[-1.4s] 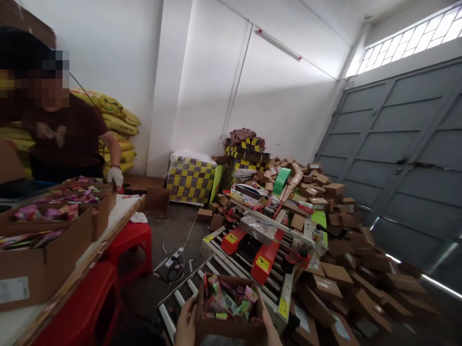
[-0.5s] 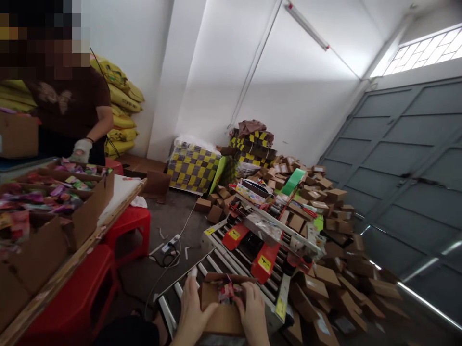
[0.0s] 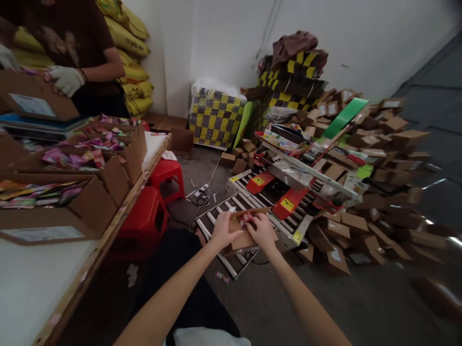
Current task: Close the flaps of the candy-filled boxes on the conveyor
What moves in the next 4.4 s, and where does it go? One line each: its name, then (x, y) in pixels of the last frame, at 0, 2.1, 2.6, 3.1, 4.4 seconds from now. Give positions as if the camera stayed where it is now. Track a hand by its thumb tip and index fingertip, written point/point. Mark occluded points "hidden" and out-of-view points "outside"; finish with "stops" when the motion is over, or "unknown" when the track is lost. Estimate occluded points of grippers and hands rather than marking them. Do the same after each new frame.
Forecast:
cardboard box of candy: (51, 207) (51, 207) (42, 202) (206, 217) (252, 224)
left hand: (240, 230)/(234, 211) (78, 247)/(74, 249) (9, 213)/(18, 214) (164, 213)/(170, 213) (248, 229)/(244, 230)

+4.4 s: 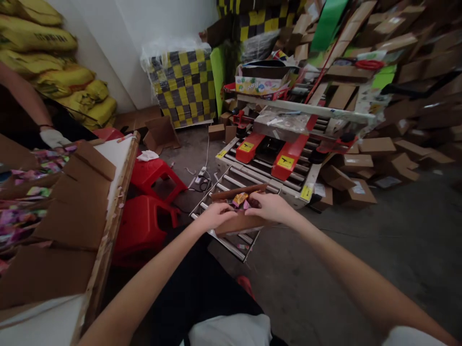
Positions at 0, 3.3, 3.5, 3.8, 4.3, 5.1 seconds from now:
cardboard box of candy: (40, 259) (241, 203) (243, 210) (247, 209) (245, 211) (240, 208)
right hand: (246, 213)/(252, 208) (258, 181)/(262, 186) (259, 178)/(270, 178) (239, 208)/(236, 211) (262, 205)/(263, 205) (246, 207)/(252, 183)

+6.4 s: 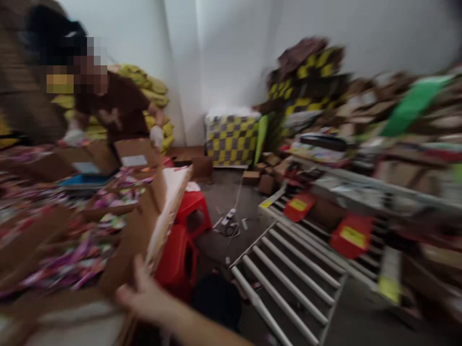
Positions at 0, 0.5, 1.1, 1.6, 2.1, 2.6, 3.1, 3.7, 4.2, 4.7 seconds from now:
cardboard box of candy: (72, 274) (213, 282) (327, 289) (315, 286) (313, 281) (316, 283) (310, 275) (319, 277) (326, 294) (323, 294)

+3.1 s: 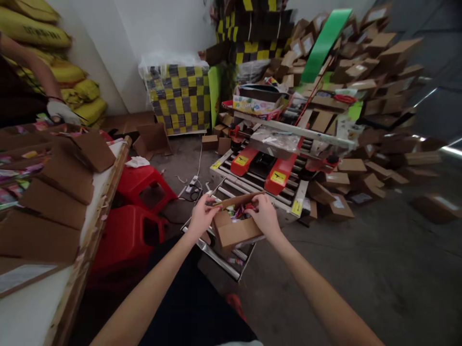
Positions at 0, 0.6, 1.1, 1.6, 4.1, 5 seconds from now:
cardboard box of candy: (237, 221) (241, 219) (243, 230) (244, 232) hidden hidden
cardboard box of candy: (35, 245) (35, 245) (35, 245) hidden (237, 227) (241, 217)
left hand: (219, 208)/(218, 197) (231, 214)/(231, 204) (233, 236)/(235, 232) (246, 221)/(244, 205) (202, 220)/(206, 219) (227, 220)/(214, 195)
right hand: (246, 208)/(247, 204) (241, 211)/(242, 210) (246, 216)/(266, 196) (248, 217)/(260, 197) (274, 225)/(265, 208) (257, 218)/(254, 204)

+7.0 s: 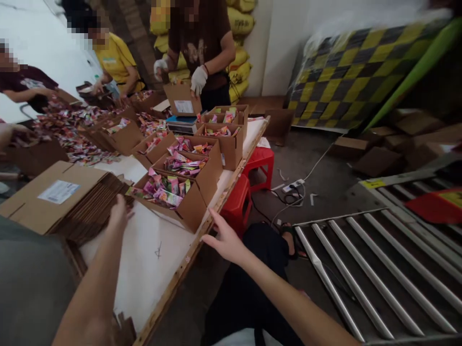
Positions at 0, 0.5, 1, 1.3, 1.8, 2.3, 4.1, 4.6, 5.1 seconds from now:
cardboard box of candy: (170, 197) (161, 222) (457, 308) outside outside outside outside hidden hidden
cardboard box of candy: (191, 161) (191, 161) (191, 161) (191, 161) (191, 161) (191, 161) (191, 161) (245, 198) (325, 251)
right hand: (203, 234)/(208, 207) (237, 248)/(222, 206) outside outside outside (461, 314)/(429, 281) (327, 209)/(315, 196) unknown

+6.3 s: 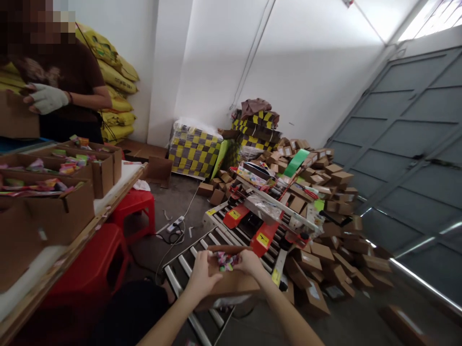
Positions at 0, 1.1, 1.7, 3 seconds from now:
cardboard box of candy: (227, 272) (227, 280) (232, 283) hidden
left hand: (217, 275)/(214, 259) (223, 283)/(220, 288) (229, 268)/(228, 254) unknown
right hand: (235, 270)/(239, 270) (232, 278)/(231, 259) (228, 271)/(233, 251) outside/(37, 246)

